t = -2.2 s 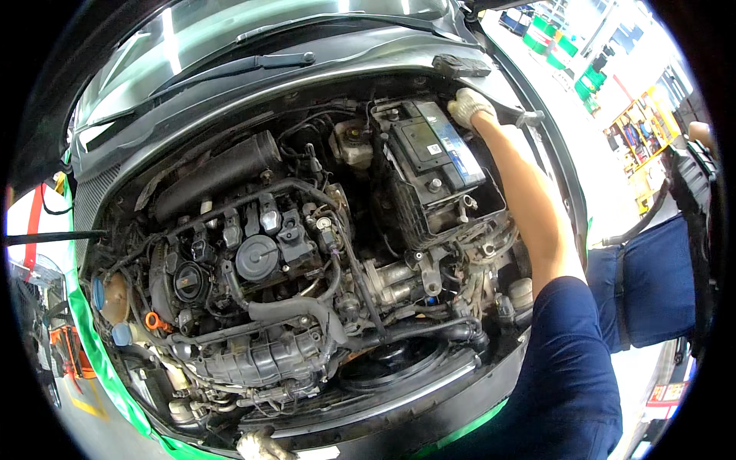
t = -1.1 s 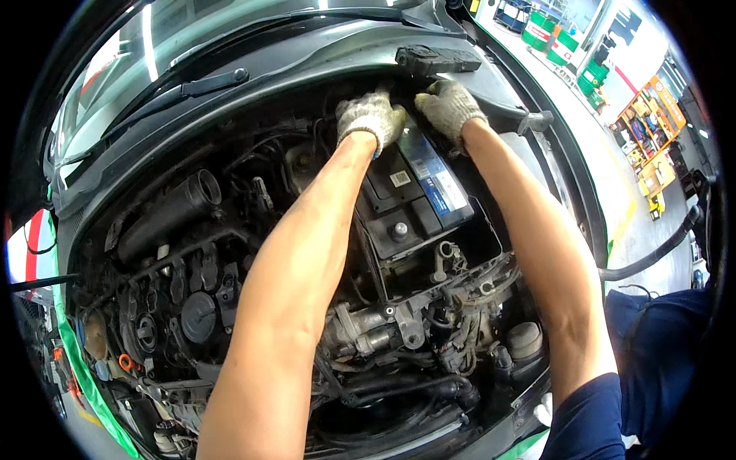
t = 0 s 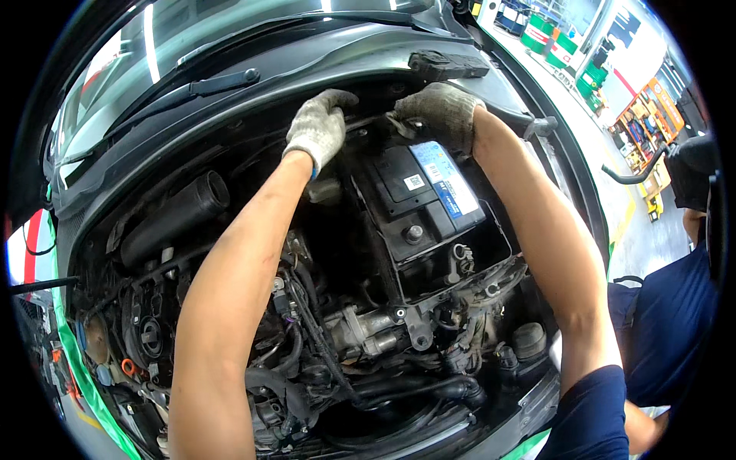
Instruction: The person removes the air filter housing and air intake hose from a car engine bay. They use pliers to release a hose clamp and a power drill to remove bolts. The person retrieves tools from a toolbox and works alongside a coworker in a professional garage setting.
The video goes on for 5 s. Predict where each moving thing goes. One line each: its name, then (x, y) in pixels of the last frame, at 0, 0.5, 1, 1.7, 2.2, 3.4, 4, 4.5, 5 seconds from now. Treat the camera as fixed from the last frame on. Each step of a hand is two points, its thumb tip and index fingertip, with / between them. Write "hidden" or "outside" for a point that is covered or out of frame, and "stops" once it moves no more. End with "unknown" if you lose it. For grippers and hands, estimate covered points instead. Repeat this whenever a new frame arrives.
left hand: (337, 111)/(349, 101) (372, 129)/(352, 99) (381, 132)/(375, 104) (371, 128)/(383, 101) (378, 129)/(389, 103) outside outside stops
right hand: (410, 125)/(399, 120) (377, 112)/(374, 100) (375, 175)/(377, 155) (369, 169)/(372, 153) (367, 172)/(366, 155) outside outside stops

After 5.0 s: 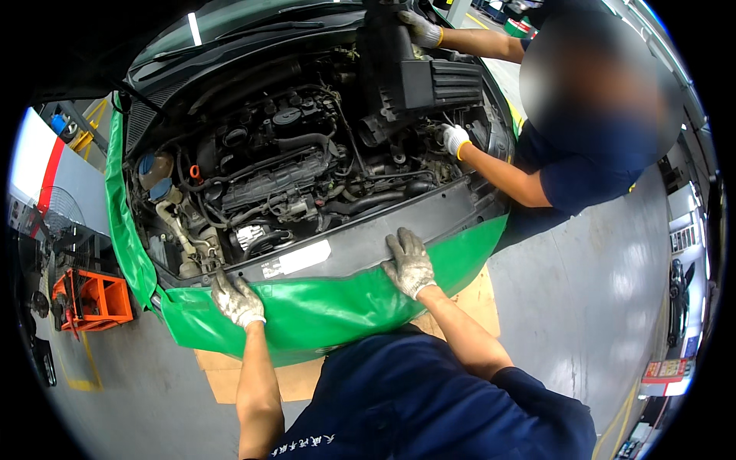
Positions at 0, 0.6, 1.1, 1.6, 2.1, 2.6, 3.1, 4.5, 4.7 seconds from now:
right hand: (386, 266)/(392, 237) (387, 266)/(393, 237) (390, 268)/(396, 238) (390, 268)/(395, 238) (380, 190)/(385, 188) (330, 203)/(338, 197) (339, 230)/(342, 222) stops

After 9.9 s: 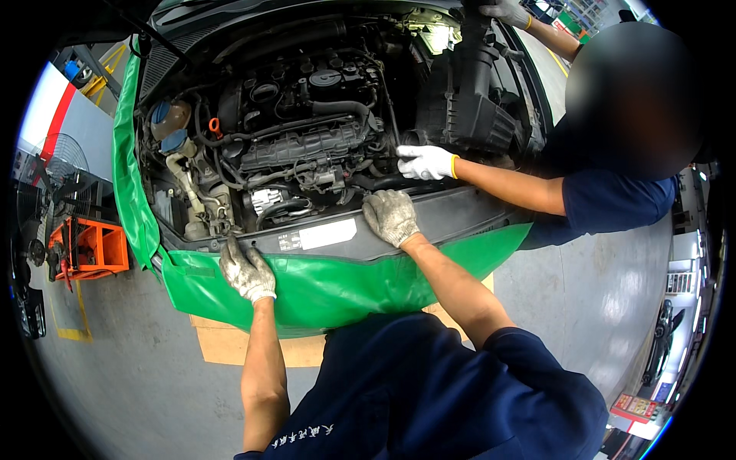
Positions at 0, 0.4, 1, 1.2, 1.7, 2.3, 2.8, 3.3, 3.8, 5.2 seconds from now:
black air filter housing with ribbed intake hose: (476, 75) (476, 75) (476, 75) (476, 75) (476, 75) (476, 75) (476, 75) (476, 75) (398, 51) (385, 37)
left hand: (250, 250)/(231, 236) (250, 250)/(231, 236) (251, 250)/(231, 237) (251, 250)/(231, 236) (251, 251)/(231, 236) (250, 251)/(231, 236) (250, 251)/(231, 237) (252, 254)/(230, 240) (232, 198)/(216, 187) (328, 50)/(328, 22)
right hand: (365, 208)/(370, 203) (366, 207)/(371, 203) (365, 207)/(371, 203) (365, 207)/(370, 204) (365, 207)/(371, 204) (365, 208)/(370, 204) (365, 208)/(370, 204) (369, 151)/(377, 130) (360, 30)/(371, 0) (361, 41)/(369, 25)

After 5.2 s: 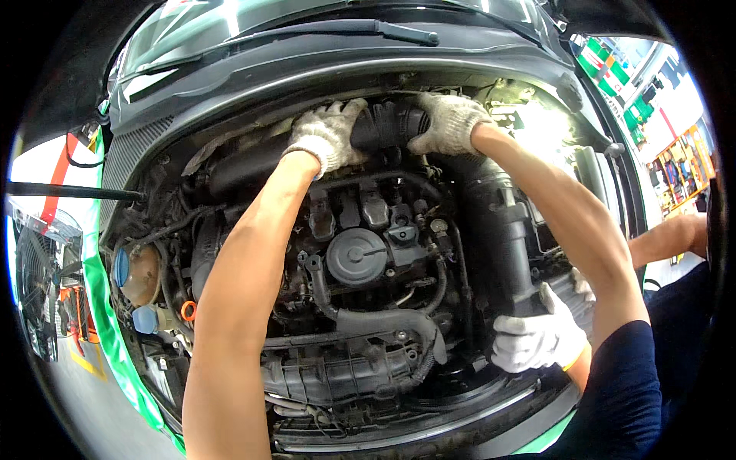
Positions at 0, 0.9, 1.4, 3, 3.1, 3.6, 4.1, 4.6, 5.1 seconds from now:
black air filter housing with ribbed intake hose: (495, 201) (463, 199) (530, 219) (529, 224) (514, 220) (443, 222) (461, 217) (536, 214) (576, 204)
left hand: (362, 158)/(358, 101) (367, 155)/(365, 99) (353, 156)/(351, 99) (353, 153)/(353, 99) (346, 156)/(344, 101) (337, 157)/(327, 101) (378, 124)/(372, 94) (445, 142)/(427, 140) (462, 152)/(447, 155)
right hand: (418, 147)/(428, 107) (419, 147)/(427, 117) (511, 107)/(502, 97) (544, 164)/(539, 155) (570, 234)/(566, 220) (561, 381)/(567, 363) (560, 378)/(563, 367) (565, 372)/(565, 362) (569, 370)/(568, 360)

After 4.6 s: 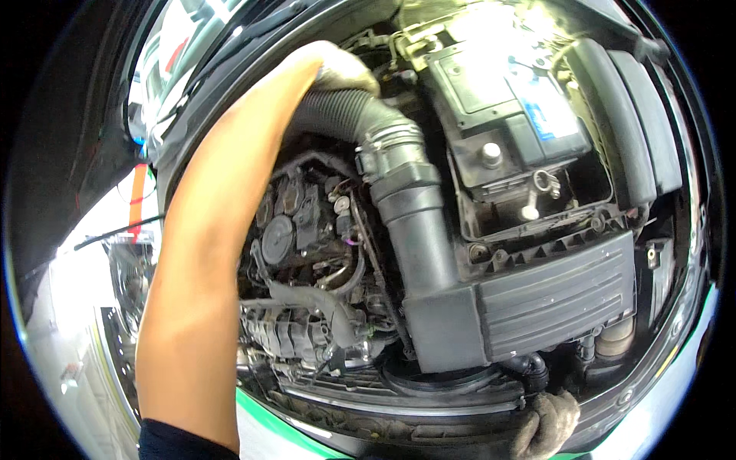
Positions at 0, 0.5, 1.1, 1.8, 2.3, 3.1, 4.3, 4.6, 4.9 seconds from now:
black air filter housing with ribbed intake hose: (405, 190) (418, 189) (411, 192) (415, 188) (435, 184) (461, 179) (470, 192) (481, 176) (477, 164)
left hand: (371, 100)/(365, 101) (399, 102)/(391, 110) (369, 96)/(368, 99) (310, 78)/(312, 69) (300, 133)/(278, 94) (285, 139)/(262, 101) (285, 132)/(268, 95) (280, 125)/(266, 92) (276, 127)/(262, 95)
right hand: (541, 407)/(547, 393) (548, 406)/(553, 392) (546, 404)/(550, 391) (549, 410)/(557, 391) (575, 410)/(576, 403) (557, 417)/(565, 414) (549, 424)/(556, 413) (553, 419)/(562, 409) (551, 416)/(558, 403)

